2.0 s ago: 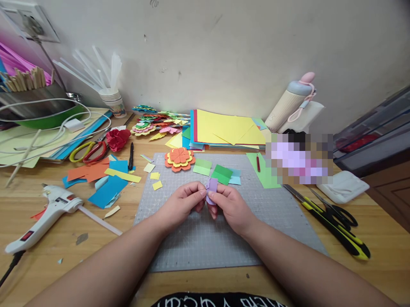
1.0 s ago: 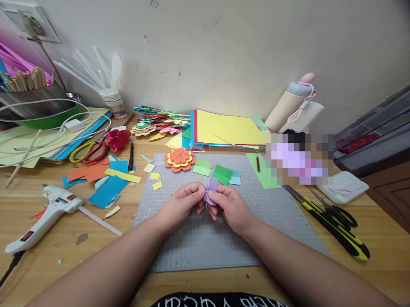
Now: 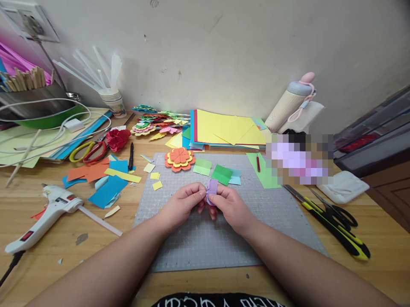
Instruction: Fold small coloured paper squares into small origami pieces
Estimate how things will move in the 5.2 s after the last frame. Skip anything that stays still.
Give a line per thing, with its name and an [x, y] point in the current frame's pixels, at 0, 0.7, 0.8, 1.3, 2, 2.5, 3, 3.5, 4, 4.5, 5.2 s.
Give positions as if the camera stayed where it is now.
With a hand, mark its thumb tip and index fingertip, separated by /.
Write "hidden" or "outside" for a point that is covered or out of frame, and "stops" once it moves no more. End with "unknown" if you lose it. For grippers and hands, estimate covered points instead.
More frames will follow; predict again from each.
left hand: [208, 190]/[202, 204] [207, 196]/[206, 201] [208, 197]/[206, 200] [206, 198]/[203, 203] [206, 194]/[202, 200] [207, 197]/[203, 203] [208, 198]/[203, 203] [204, 203]/[198, 208] [205, 188]/[203, 196] [208, 190]/[202, 202] [209, 191]/[202, 202]
right hand: [208, 196]/[208, 206] [208, 198]/[211, 203] [207, 198]/[211, 203] [207, 198]/[211, 205] [209, 195]/[207, 201] [209, 197]/[208, 204] [209, 197]/[210, 205] [208, 203]/[216, 212] [209, 192]/[208, 198] [207, 193]/[209, 202] [207, 193]/[210, 202]

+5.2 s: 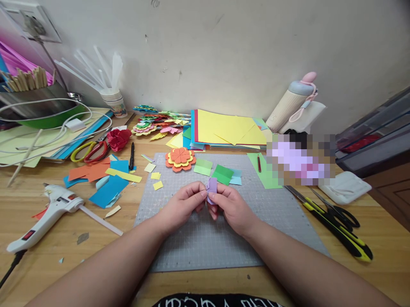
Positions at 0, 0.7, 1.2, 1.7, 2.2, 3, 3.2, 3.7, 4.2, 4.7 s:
left hand: [210, 191]/[203, 202] [208, 190]/[201, 203] [208, 189]/[203, 203] [211, 191]/[203, 204] [209, 190]/[201, 204] [208, 193]/[207, 191] [206, 187]/[204, 189] [207, 187]/[204, 189] [208, 193]/[205, 197] [208, 186]/[204, 189]
right hand: [208, 193]/[211, 202] [208, 193]/[209, 202] [208, 193]/[209, 201] [207, 193]/[209, 203] [207, 195]/[208, 205] [212, 193]/[217, 206] [219, 179]/[216, 192] [209, 188]/[210, 188] [211, 192]/[215, 198] [212, 185]/[212, 192]

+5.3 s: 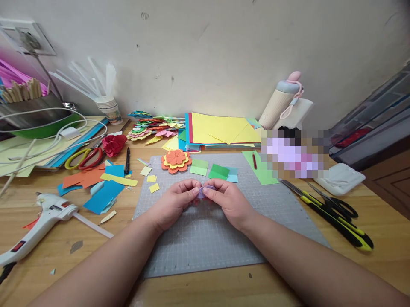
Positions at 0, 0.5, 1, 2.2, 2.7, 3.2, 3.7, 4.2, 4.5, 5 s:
small purple folded paper: [202, 191] [204, 188] [204, 187] [204, 185] [202, 182] [201, 183] [201, 187] [202, 188] stops
left hand: [203, 189]/[201, 193] [201, 189]/[200, 187] [196, 190]/[196, 197] [206, 191]/[197, 198] [204, 188]/[199, 193] [205, 189]/[197, 199] [205, 199]/[198, 201] [200, 192]/[201, 195] [201, 184]/[195, 189] [198, 183]/[195, 190]
right hand: [202, 189]/[203, 194] [205, 187]/[206, 189] [207, 186]/[210, 176] [206, 184]/[208, 196] [203, 187]/[209, 198] [202, 190]/[209, 199] [204, 195]/[212, 202] [205, 198]/[213, 202] [203, 191]/[207, 196] [206, 187]/[213, 196]

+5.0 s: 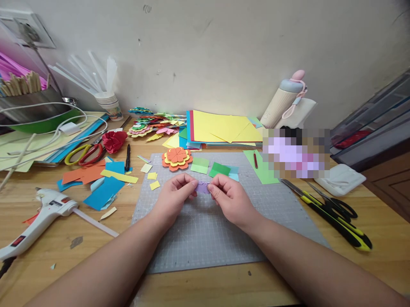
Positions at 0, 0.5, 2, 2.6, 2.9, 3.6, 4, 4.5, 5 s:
left hand: [199, 181]/[196, 188] [202, 188]/[199, 190] [201, 182]/[197, 191] [208, 187]/[202, 195] [204, 182]/[199, 191] [203, 185]/[195, 191] [202, 186]/[195, 192] [203, 185]/[198, 192] [204, 186]/[198, 193]
right hand: [207, 185]/[214, 194] [205, 186]/[207, 193] [206, 184]/[205, 191] [209, 191]/[216, 200] [207, 186]/[210, 197] stops

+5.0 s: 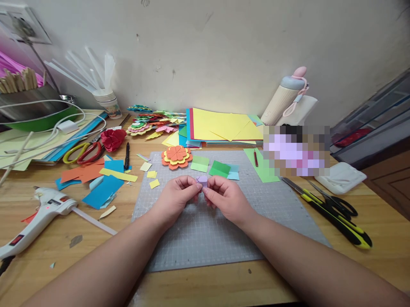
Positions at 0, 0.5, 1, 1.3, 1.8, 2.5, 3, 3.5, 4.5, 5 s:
small purple folded paper: [202, 182] [204, 183] [204, 182] [204, 185] [203, 186] [204, 185] [204, 184] [205, 191] [206, 200] [207, 201]
left hand: [204, 184]/[198, 192] [205, 185]/[199, 193] [205, 187]/[198, 199] [207, 189]/[198, 202] [203, 190]/[194, 200] [200, 186]/[198, 195] [203, 181]/[199, 185] [206, 185]/[202, 188] [207, 194]/[201, 206] [208, 197]/[201, 209]
right hand: [202, 189]/[210, 195] [203, 189]/[213, 194] [203, 186]/[213, 195] [202, 192]/[206, 198] [206, 183]/[204, 195] [205, 182]/[210, 193] [211, 174]/[205, 196] [201, 193]/[207, 204] [206, 193]/[210, 197] [210, 196]/[213, 200]

